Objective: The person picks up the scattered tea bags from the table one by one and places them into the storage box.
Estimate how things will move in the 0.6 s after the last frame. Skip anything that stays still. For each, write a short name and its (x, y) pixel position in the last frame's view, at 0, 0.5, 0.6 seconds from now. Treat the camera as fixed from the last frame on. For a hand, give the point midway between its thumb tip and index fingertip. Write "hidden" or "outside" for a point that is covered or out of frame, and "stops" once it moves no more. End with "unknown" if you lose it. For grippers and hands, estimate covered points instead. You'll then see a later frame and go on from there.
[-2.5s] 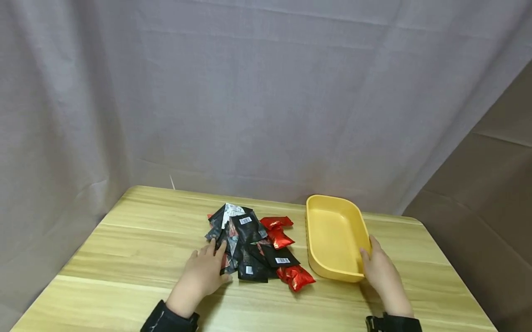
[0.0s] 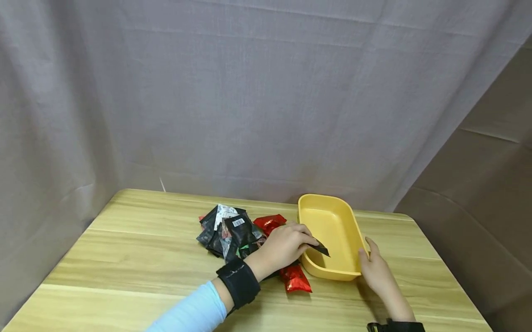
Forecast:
left hand: (322, 245) (330, 252) (328, 253)

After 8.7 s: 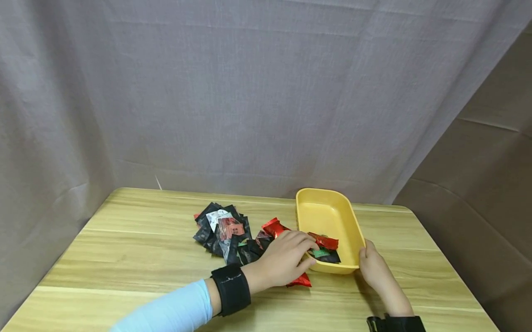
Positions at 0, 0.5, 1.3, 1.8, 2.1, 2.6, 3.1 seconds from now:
red foil tea packet: (302, 280) (300, 277) (303, 278) (320, 271) (328, 248) (330, 239) (329, 243)
left hand: (325, 254) (311, 277) (311, 276) (330, 266) (335, 244) (337, 235) (335, 237)

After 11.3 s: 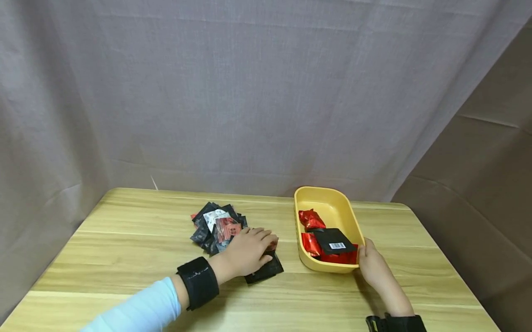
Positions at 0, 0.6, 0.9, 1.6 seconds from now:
black tea bag with pink label: hidden (269, 245) (271, 238) (284, 209)

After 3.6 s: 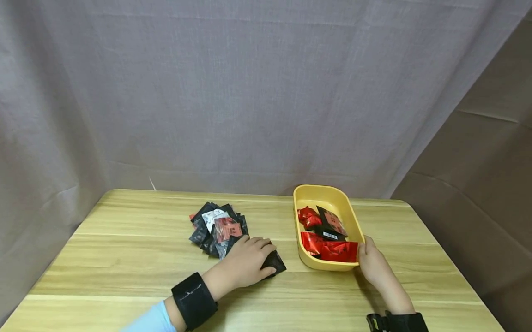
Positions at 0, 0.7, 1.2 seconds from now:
black tea bag with barcode: (273, 263) (269, 250) (278, 233)
left hand: (285, 256) (276, 250) (279, 231)

